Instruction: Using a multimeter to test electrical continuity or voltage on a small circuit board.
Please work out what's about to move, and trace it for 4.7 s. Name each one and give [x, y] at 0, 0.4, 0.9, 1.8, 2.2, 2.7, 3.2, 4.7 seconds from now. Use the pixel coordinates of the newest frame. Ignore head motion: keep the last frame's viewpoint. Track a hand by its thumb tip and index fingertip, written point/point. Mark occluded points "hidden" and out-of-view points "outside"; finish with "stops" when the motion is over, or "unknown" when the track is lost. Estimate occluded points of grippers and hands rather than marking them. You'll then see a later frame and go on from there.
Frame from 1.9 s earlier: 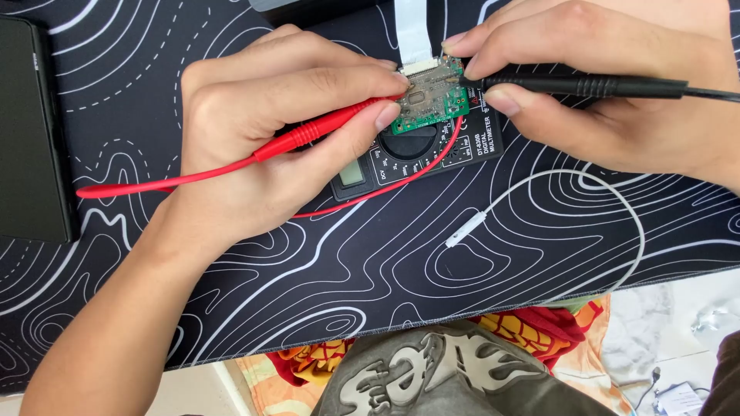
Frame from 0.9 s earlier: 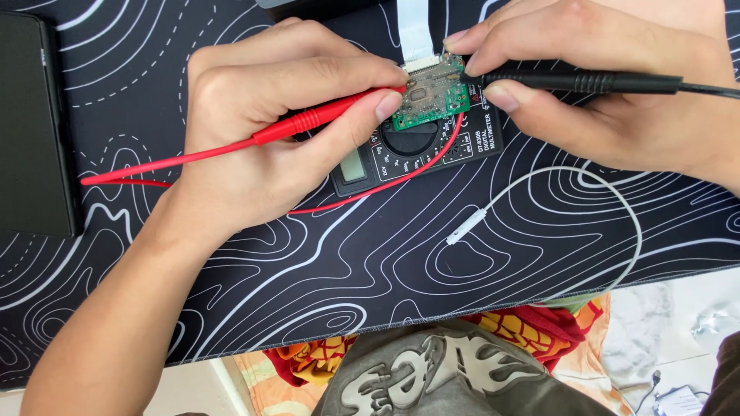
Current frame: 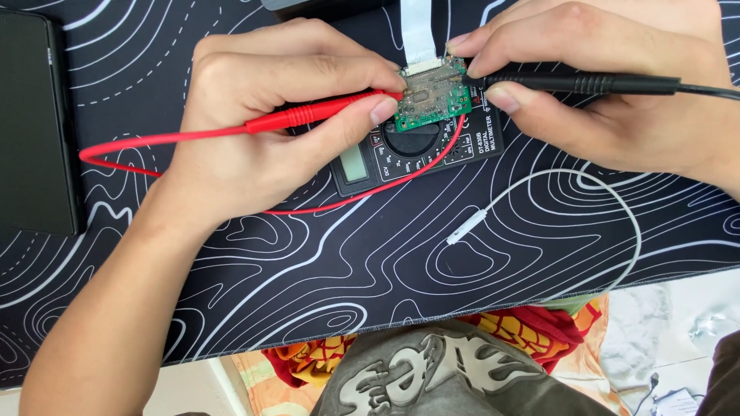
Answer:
red multimeter probe: [314, 112] [316, 112] [326, 117] [329, 121] [332, 123] [329, 120] [334, 123] [324, 118]
black multimeter probe: [576, 83] [577, 82] [575, 82] [572, 83] [572, 84] [573, 84] [583, 60] [558, 83]
right hand: [493, 83]/[477, 67] [493, 80]/[476, 64] [492, 82]/[478, 66] [489, 82]/[481, 70] [489, 84]/[481, 72] [489, 86]/[481, 71] [500, 76]/[483, 58] [502, 96]/[480, 70]

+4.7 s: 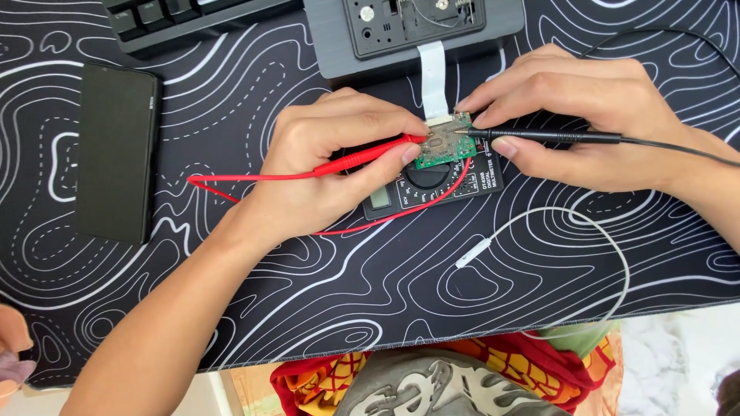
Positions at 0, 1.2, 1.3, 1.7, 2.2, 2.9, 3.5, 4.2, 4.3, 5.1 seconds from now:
red multimeter probe: [362, 156] [362, 161] [362, 161] [362, 160] [364, 163] [366, 165] [366, 165] [377, 177] stops

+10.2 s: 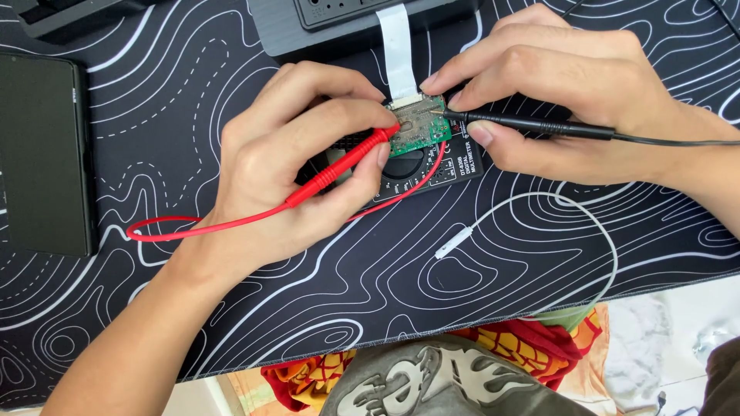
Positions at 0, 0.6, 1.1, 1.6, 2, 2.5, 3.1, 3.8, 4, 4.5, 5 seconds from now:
black multimeter probe: [531, 124] [530, 124] [530, 125] [523, 123] [523, 122] [525, 122] [443, 137] [432, 138] [433, 139] [460, 199] [460, 201]
right hand: [471, 127]/[461, 110] [472, 124]/[461, 110] [465, 126]/[453, 115] [456, 127]/[446, 112] [457, 121]/[446, 116] [458, 121]/[446, 113] [445, 136]/[453, 137] [442, 150]/[453, 152] [433, 156]/[452, 147] [422, 159]/[444, 138] [422, 156]/[444, 138]

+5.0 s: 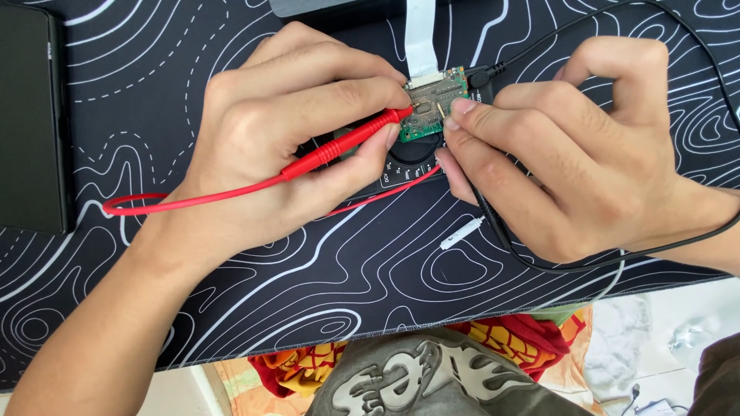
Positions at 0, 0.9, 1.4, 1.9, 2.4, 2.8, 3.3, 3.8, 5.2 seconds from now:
red multimeter probe: [340, 144] [345, 141] [333, 136] [317, 131] [311, 129] [314, 134] [329, 161] [344, 190] [313, 152]
black multimeter probe: [476, 194] [476, 192] [477, 191] [480, 191] [480, 189] [480, 189] [481, 190] [482, 190] [569, 98]
left hand: [401, 114]/[408, 107] [401, 112]/[408, 105] [396, 106]/[403, 103] [384, 114]/[392, 103] [377, 116]/[384, 105] [382, 116]/[387, 105] [386, 119]/[375, 129] [387, 116]/[370, 136] [380, 130]/[377, 129]
right hand: [440, 145]/[463, 126] [440, 148]/[466, 126] [442, 149]/[465, 125] [446, 150]/[465, 131] [449, 143]/[473, 135] [449, 154]/[469, 134] [448, 153]/[468, 131] [448, 161]/[466, 127] [501, 108]/[489, 78]

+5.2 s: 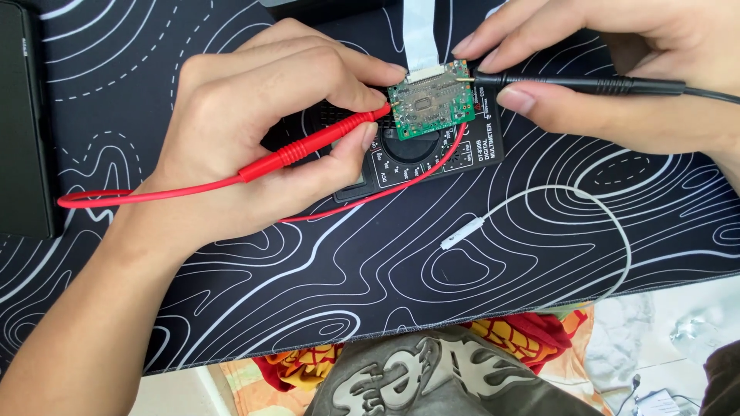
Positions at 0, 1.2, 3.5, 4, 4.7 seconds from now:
black multimeter probe: [580, 84] [556, 86] [558, 57] [555, 73] [577, 86]
right hand: [506, 96]/[494, 63] [481, 90]/[469, 66] [469, 57]/[465, 46] [470, 74]/[462, 50] [489, 85]/[486, 68]

